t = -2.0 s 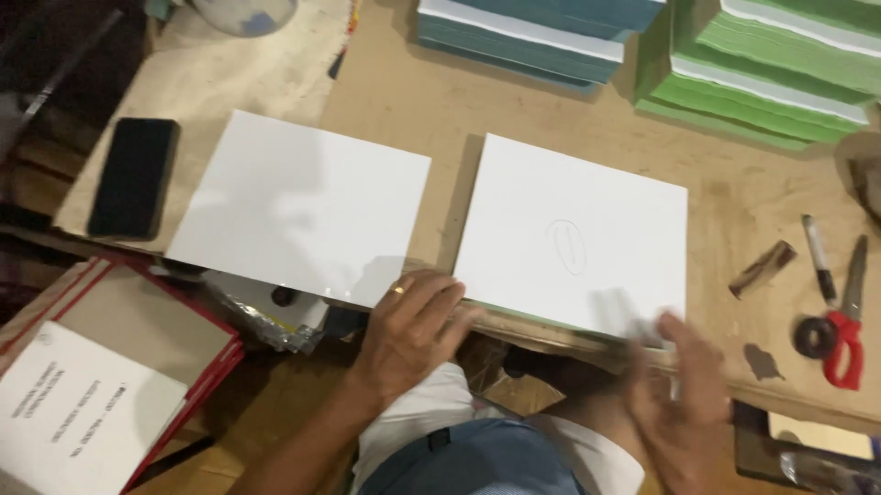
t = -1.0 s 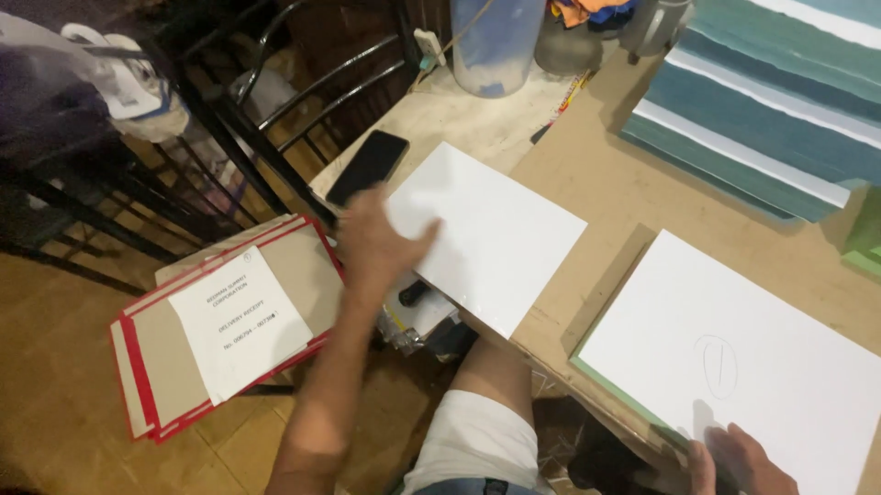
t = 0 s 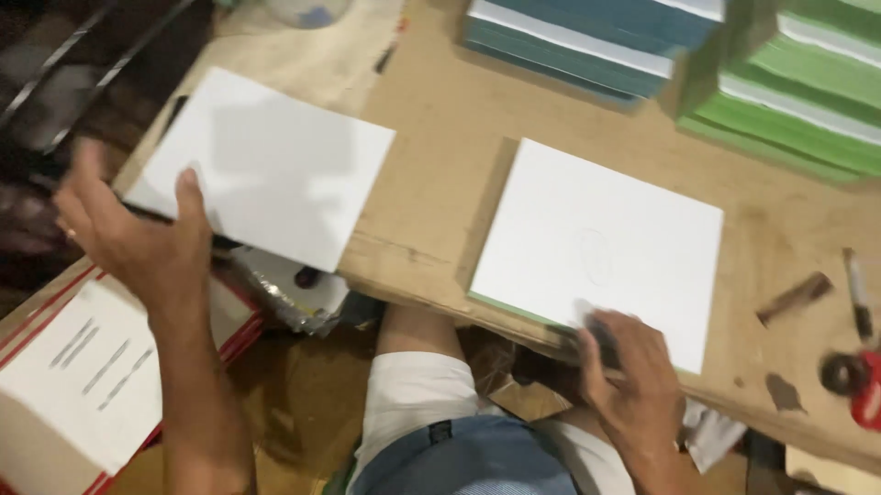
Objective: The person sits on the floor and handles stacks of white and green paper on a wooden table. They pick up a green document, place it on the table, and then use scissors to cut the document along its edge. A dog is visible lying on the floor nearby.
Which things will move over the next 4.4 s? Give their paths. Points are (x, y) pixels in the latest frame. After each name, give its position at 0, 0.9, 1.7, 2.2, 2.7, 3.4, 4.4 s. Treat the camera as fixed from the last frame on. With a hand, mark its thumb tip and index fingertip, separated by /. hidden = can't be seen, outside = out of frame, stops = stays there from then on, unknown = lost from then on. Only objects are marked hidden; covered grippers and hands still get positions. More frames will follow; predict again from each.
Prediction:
plain white paper stack: (268, 168) (373, 207) stops
green document stack with white backing: (600, 253) (603, 256) (542, 284) (609, 341) (580, 297) (531, 281) (526, 298)
red-handled scissors: (867, 360) (867, 360) (867, 360) outside (864, 437) (540, 421) (705, 312)
left hand: (201, 170)/(112, 157) (487, 304)/(478, 253) (528, 379)/(556, 368) (564, 405)/(628, 374) (546, 272)/(531, 252) (499, 393)/(501, 360) (475, 370)/(480, 335)
right hand: (580, 332)/(589, 318) (742, 372)/(749, 345) (607, 401)/(634, 391) (875, 401)/(875, 397) (845, 464)/(859, 472) (569, 428)/(568, 425) (713, 272)/(715, 245)

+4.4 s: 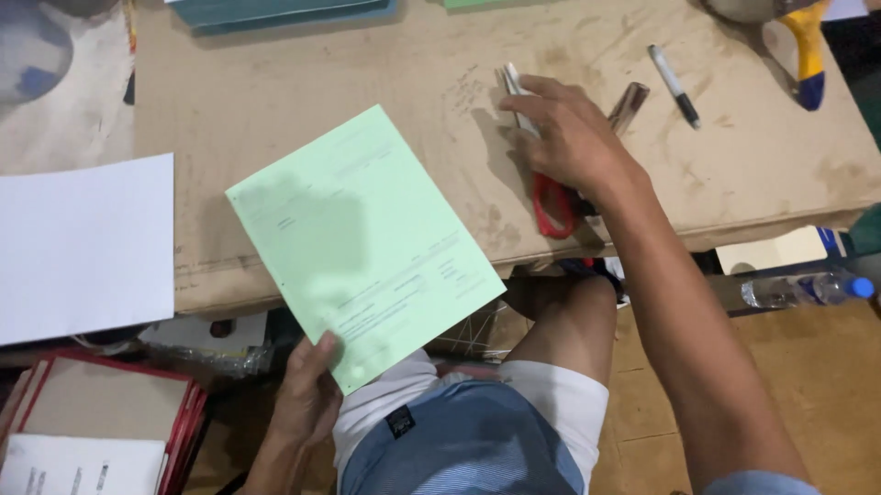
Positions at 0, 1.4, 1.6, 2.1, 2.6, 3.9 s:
green document stack with white backing: (363, 245) (398, 274) (412, 230) (405, 232) (424, 249) (424, 247)
red-handled scissors: (542, 172) (636, 330) (626, 383) (594, 409) (525, 445) (521, 429)
left hand: (335, 336)/(349, 299) (397, 353)/(416, 321) (406, 316)/(437, 305) (429, 319)/(443, 299) (472, 348)/(469, 323) (480, 350)/(475, 337)
right hand: (509, 132)/(503, 105) (582, 298)/(586, 292) (609, 391)/(612, 380) (577, 459)/(576, 422) (523, 493)/(505, 489) (506, 463)/(499, 474)

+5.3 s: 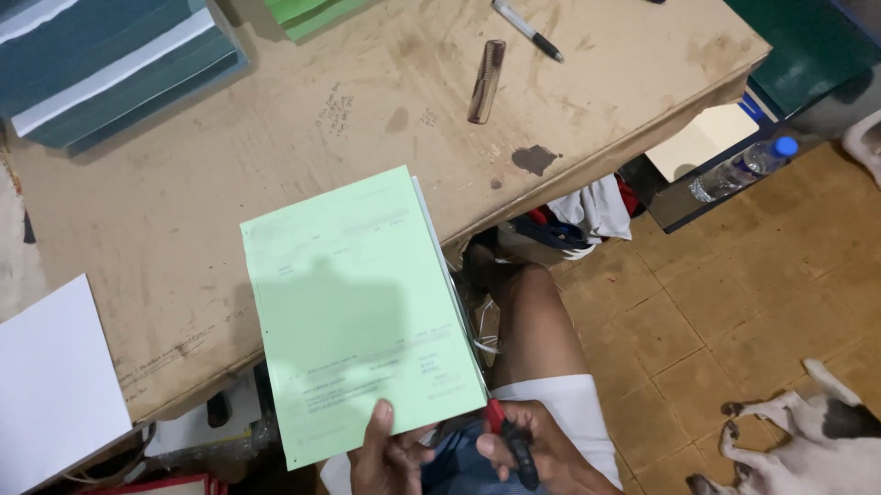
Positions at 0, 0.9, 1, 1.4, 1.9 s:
right hand: (477, 440)/(489, 447) (487, 447)/(507, 457) (485, 448)/(510, 458) (482, 450)/(518, 464) (489, 460)/(508, 466)

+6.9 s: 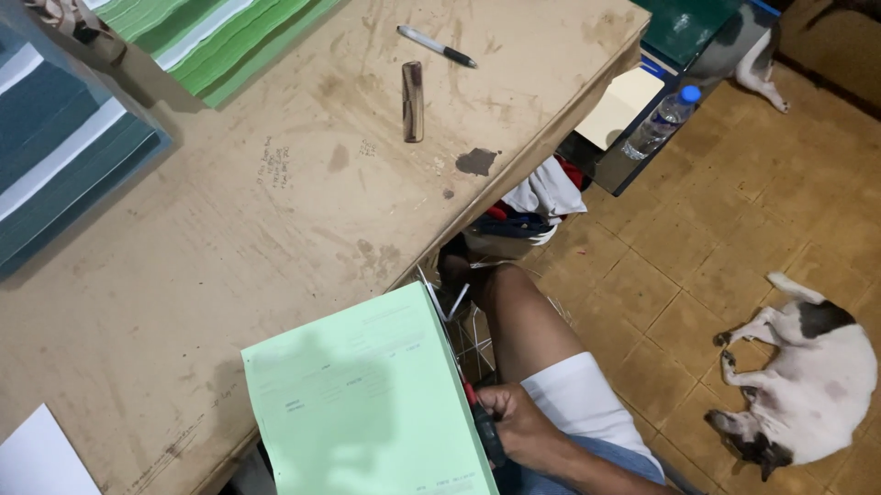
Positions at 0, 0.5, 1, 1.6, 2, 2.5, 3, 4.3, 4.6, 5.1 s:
green document stack with white backing: hidden hidden (365, 395) (312, 321) (315, 315) (328, 322) stops
red-handled scissors: (468, 391) (495, 329) (528, 254) (477, 314) (547, 332) (536, 395) (518, 395) (513, 402) (517, 400) (568, 398)
right hand: (453, 438)/(470, 436) (474, 360)/(472, 367) (475, 285)/(496, 290) (444, 353)/(456, 341) (524, 359)/(532, 361) (530, 429)/(541, 433) (532, 435)/(528, 445) (512, 439)/(529, 451) (512, 440)/(536, 449) (579, 435)/(591, 454)

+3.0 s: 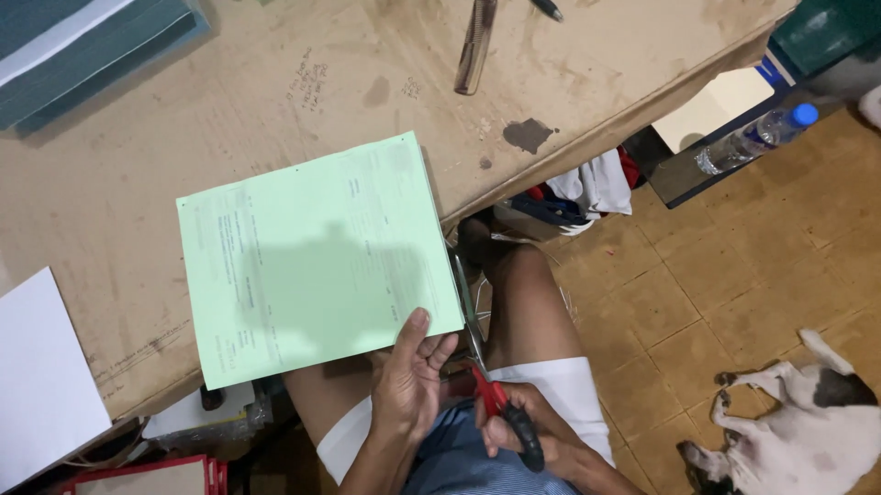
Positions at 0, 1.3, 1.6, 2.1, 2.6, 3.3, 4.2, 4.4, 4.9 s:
green document stack with white backing: (317, 257) (318, 260) (320, 260) (320, 258) (337, 297) (335, 296) (333, 298) (335, 296) (343, 325)
red-handled scissors: (486, 382) (481, 386) (485, 385) (538, 398) (502, 391) (499, 389) (534, 405) (522, 422) (498, 388)
left hand: (424, 318)/(418, 321) (426, 318)/(429, 323) (427, 316)/(427, 320) (355, 322)/(343, 293) (372, 355)/(360, 329) (370, 354)/(362, 330) (367, 356)/(364, 331) (369, 355)/(365, 334) (379, 377)/(404, 366)
right hand: (487, 427)/(481, 431) (468, 422)/(481, 436) (468, 422)/(489, 437) (536, 437)/(543, 457) (492, 429)/(508, 440) (486, 428)/(516, 450) (527, 444)/(548, 464) (513, 462)/(530, 469) (486, 423)/(508, 432)

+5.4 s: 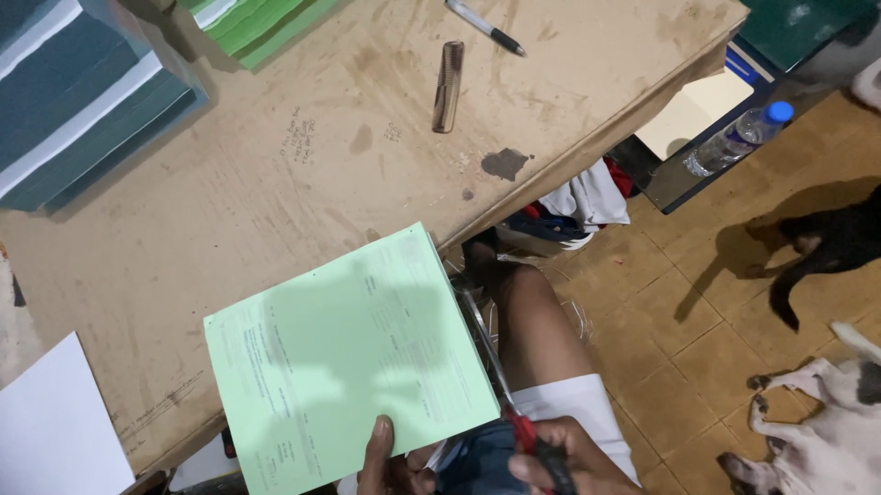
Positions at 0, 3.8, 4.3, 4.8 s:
red-handled scissors: (519, 422) (479, 395) (509, 381) (512, 383)
right hand: (507, 465)/(543, 472) (463, 435)/(488, 439) (488, 409)/(504, 420) (493, 412)/(514, 422)

